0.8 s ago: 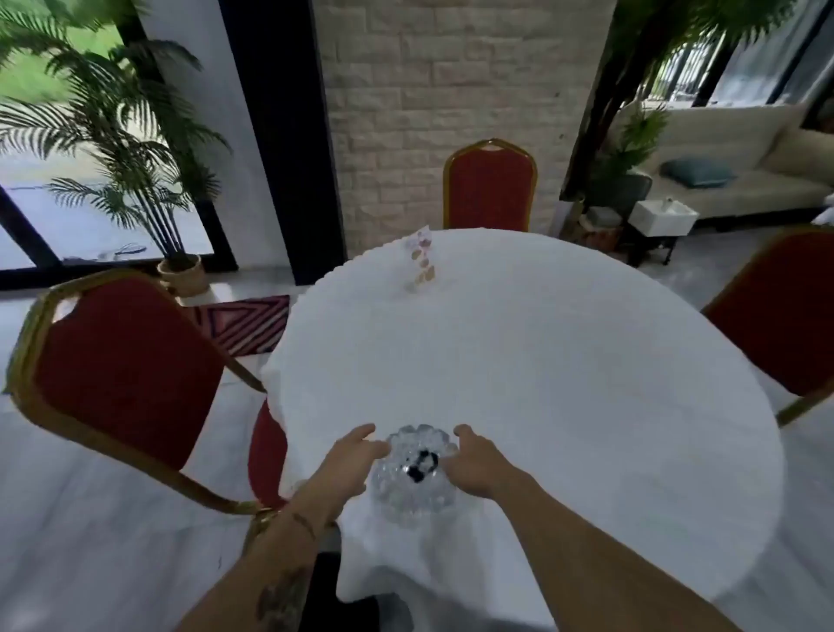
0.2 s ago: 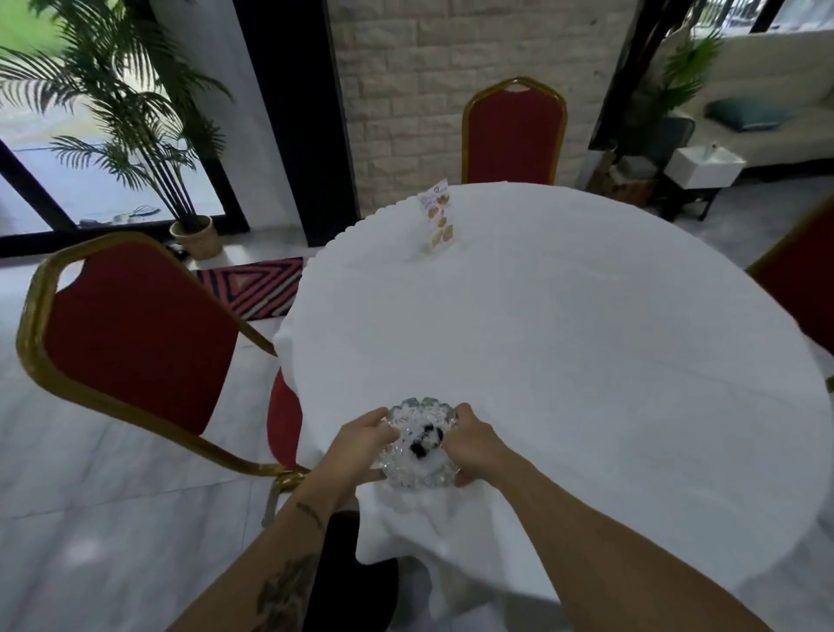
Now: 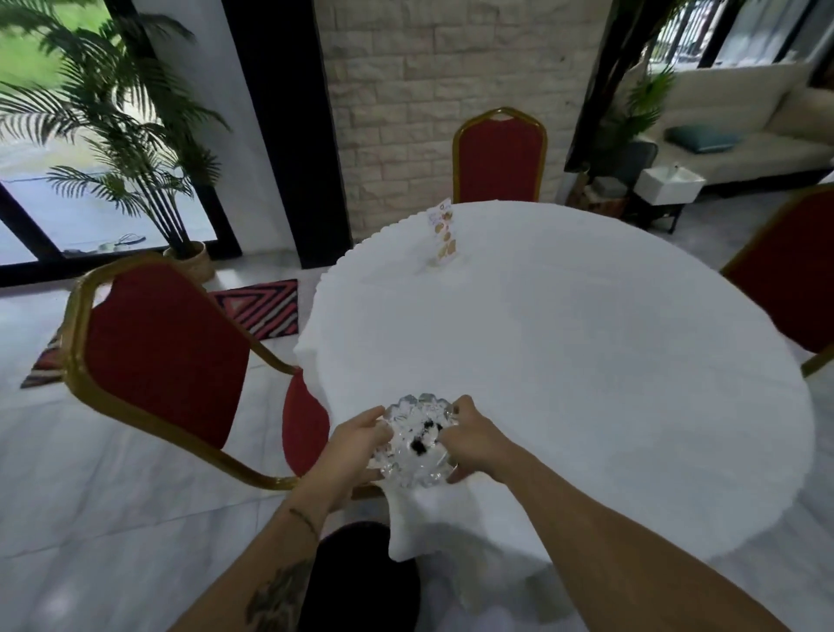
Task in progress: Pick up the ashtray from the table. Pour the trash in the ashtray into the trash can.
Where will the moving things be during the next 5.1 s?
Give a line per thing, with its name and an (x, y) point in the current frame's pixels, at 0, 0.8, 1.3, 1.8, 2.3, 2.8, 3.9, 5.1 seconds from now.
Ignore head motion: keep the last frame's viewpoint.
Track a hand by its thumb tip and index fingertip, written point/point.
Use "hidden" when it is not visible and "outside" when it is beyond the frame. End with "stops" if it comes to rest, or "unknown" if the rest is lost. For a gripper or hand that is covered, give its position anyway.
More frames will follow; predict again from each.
clear glass ashtray: (418, 440) (269, 592) (329, 580) (340, 581) (348, 591) stops
left hand: (397, 432)/(390, 410) (227, 585)/(255, 543) (304, 583)/(310, 565) (318, 596)/(322, 583) (327, 600)/(334, 577) (331, 597)/(335, 585) (326, 593)/(335, 575) (330, 589)/(333, 571)
right hand: (447, 440)/(449, 418) (301, 584)/(289, 553) (350, 579)/(346, 571) (363, 587)/(349, 576) (369, 603)/(351, 570) (363, 598)/(353, 559) (366, 585)/(357, 574) (339, 569)/(368, 556)

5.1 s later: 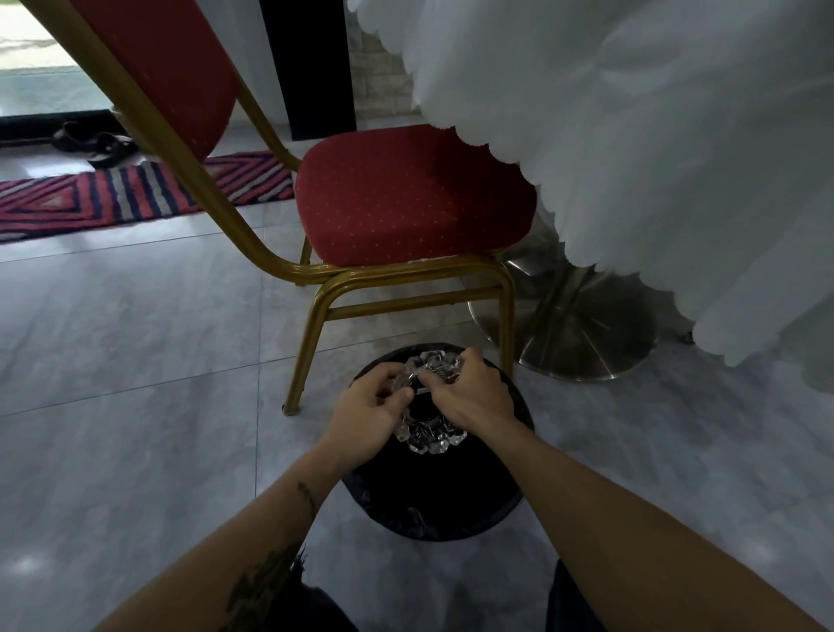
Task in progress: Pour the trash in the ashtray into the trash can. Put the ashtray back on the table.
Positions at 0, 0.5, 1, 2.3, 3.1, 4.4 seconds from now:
clear glass ashtray: (429, 404) (421, 394) (438, 404) (385, 247) hidden outside
left hand: (413, 386)/(411, 370) (385, 396)/(404, 363) (399, 428)/(428, 397) (307, 197)/(343, 198) unknown
right hand: (419, 371)/(456, 362) (444, 406)/(436, 384) (451, 412)/(449, 378) (466, 235)/(423, 177) unknown

